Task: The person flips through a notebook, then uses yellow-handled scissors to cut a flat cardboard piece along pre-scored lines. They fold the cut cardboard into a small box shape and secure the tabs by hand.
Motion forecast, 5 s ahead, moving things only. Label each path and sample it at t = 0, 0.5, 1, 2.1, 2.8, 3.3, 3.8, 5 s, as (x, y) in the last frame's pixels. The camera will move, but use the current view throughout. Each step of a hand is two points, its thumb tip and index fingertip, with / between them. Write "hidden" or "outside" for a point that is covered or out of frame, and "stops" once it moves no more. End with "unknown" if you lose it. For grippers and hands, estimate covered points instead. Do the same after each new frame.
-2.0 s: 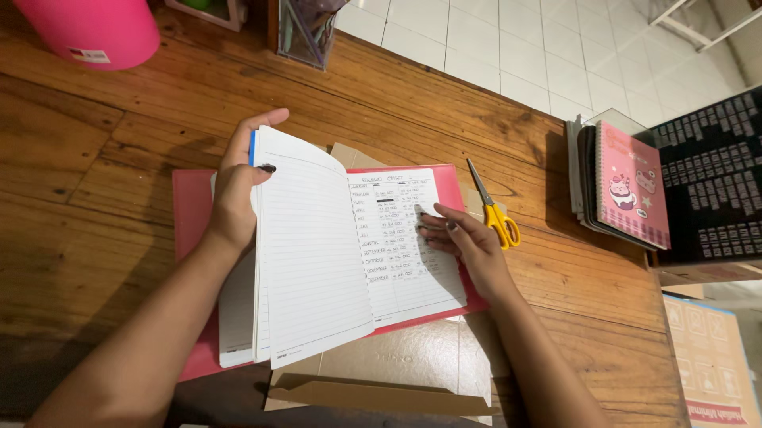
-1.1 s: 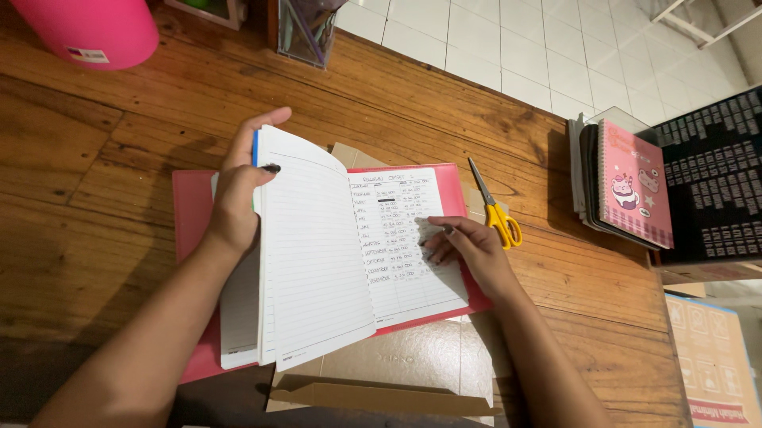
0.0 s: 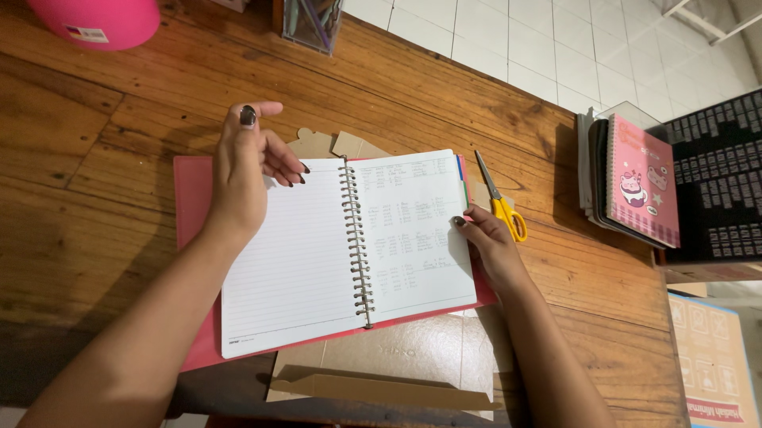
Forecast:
left hand: (243, 115)/(277, 111) (248, 116)/(280, 113) (338, 188)/(357, 194) (298, 142)/(327, 156) (323, 212)/(345, 202) (351, 229)/(353, 217) (360, 228)/(363, 210) (338, 198)/(347, 190)
right hand: (460, 222)/(453, 221) (461, 223)/(453, 222) (490, 245)/(439, 225) (488, 225)/(459, 206) (405, 349)/(366, 291) (391, 329)/(380, 261) (399, 311)/(401, 224) (483, 217)/(467, 196)

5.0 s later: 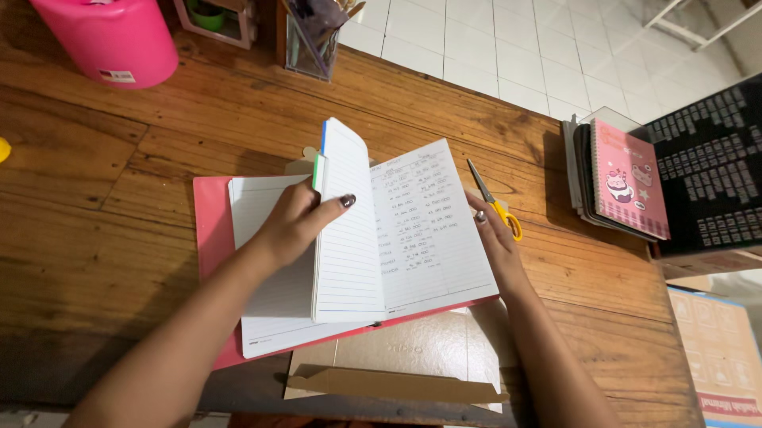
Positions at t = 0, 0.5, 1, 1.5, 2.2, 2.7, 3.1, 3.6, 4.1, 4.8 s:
left hand: (344, 205)/(352, 199) (338, 194)/(339, 198) stops
right hand: (481, 218)/(465, 201) (463, 221)/(456, 203) (455, 225)/(455, 203) (456, 227)/(454, 204) (456, 228)/(454, 206) (456, 227)/(454, 204) (455, 226)/(453, 205) (453, 227)/(452, 205) (454, 226)/(452, 204) (459, 223)/(448, 215)

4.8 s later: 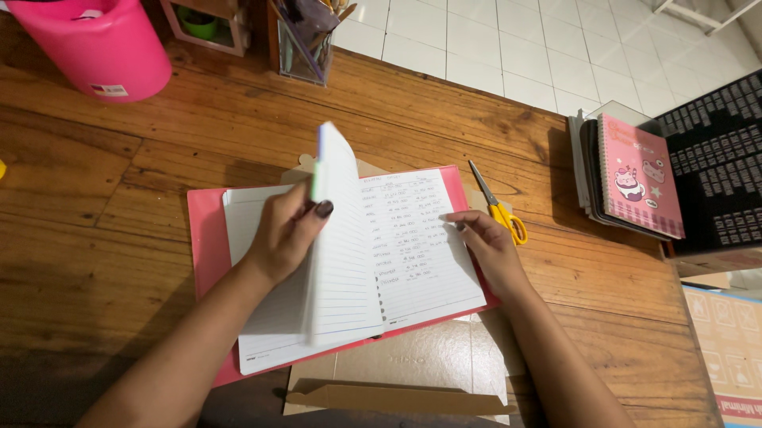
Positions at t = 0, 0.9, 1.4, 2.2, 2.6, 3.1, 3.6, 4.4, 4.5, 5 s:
left hand: (326, 203)/(335, 204) (324, 188)/(330, 192) (327, 190)/(331, 194) (330, 194)/(331, 194) (349, 224)/(377, 182) (331, 217)/(323, 225) (331, 213)/(329, 219) (334, 208)/(335, 199) stops
right hand: (462, 228)/(450, 219) (463, 229)/(452, 231) (463, 228)/(452, 230) (475, 222)/(460, 226) (462, 260)/(435, 249) (467, 248)/(449, 228) (462, 238)/(451, 229) stops

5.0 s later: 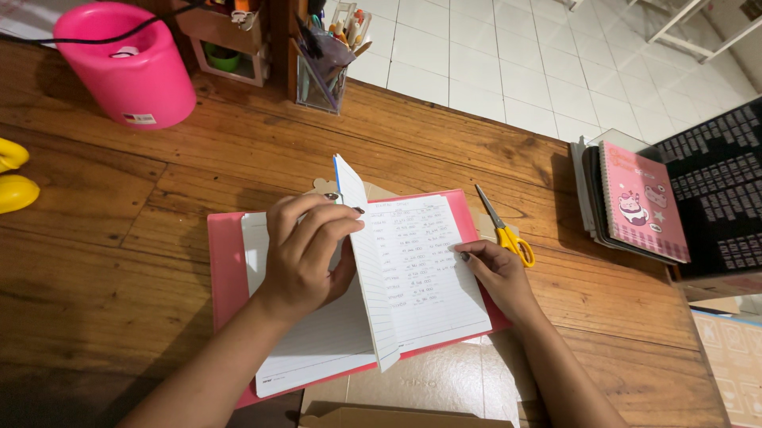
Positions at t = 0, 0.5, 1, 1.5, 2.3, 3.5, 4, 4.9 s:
left hand: (357, 233)/(358, 224) (359, 233)/(358, 224) (363, 235)/(360, 227) (357, 237)/(359, 230) (370, 252)/(397, 224) (340, 224)/(343, 184) (299, 230)/(307, 189) (306, 220)/(308, 200)
right hand: (468, 258)/(457, 251) (467, 258)/(457, 251) (468, 259)/(458, 252) (471, 262)/(459, 254) (495, 292)/(465, 271) (502, 360)/(430, 299) (479, 270)/(467, 255) (481, 260)/(479, 254)

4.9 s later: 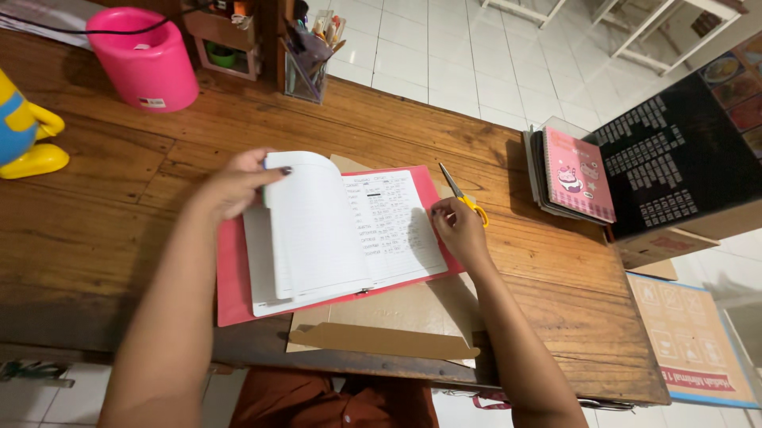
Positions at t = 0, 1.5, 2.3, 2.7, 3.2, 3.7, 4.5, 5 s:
yellow-handled scissors: (462, 199) (462, 199) (462, 199) (462, 196) (499, 174) (501, 188) (493, 200) (493, 200)
left hand: (289, 174)/(292, 161) (276, 175)/(270, 169) (262, 154)/(255, 156) (263, 150)/(257, 153) (268, 152)/(259, 155) (268, 148)/(259, 154) (244, 144)/(237, 150) (235, 156)/(218, 171)
right hand: (436, 212)/(435, 208) (434, 239)/(430, 206) (481, 201)/(487, 201) (463, 218)/(482, 201) (493, 196)/(514, 187) (497, 202)/(517, 199) (463, 208)/(466, 202) (444, 206)/(448, 209)

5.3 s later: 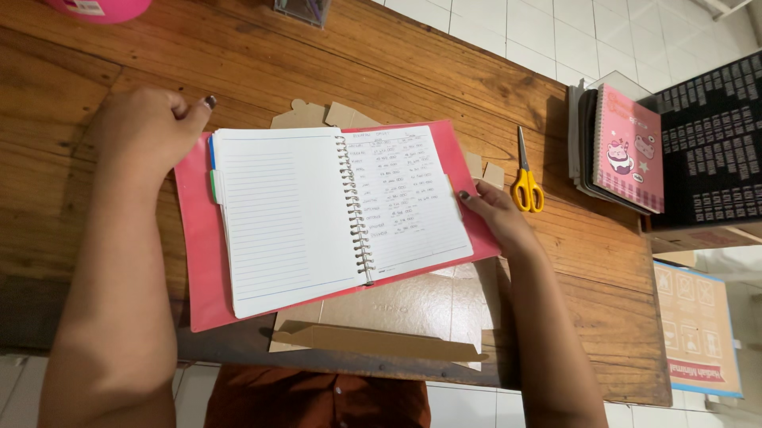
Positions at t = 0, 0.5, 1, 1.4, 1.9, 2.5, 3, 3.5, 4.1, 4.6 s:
red ring-binder notebook: (346, 215) (347, 213) (353, 213) (358, 210) (435, 192) (436, 208) outside (734, 353) (701, 333) (701, 333)
left hand: (207, 105)/(186, 126) (185, 91)/(197, 112) (194, 123)/(208, 101) (161, 77)/(200, 26) (360, 164)/(394, 157) (357, 167)/(366, 153) (348, 174)/(340, 158) (330, 195)/(327, 164) (383, 235)/(389, 195) (463, 249)/(464, 211)
right hand: (467, 194)/(455, 188) (462, 199)/(454, 188) (463, 199)/(452, 187) (466, 196)/(456, 186) (517, 171)/(462, 177) (482, 216)/(476, 181) outside (704, 350)/(717, 347) (665, 334)/(644, 341) (602, 255)/(600, 248)

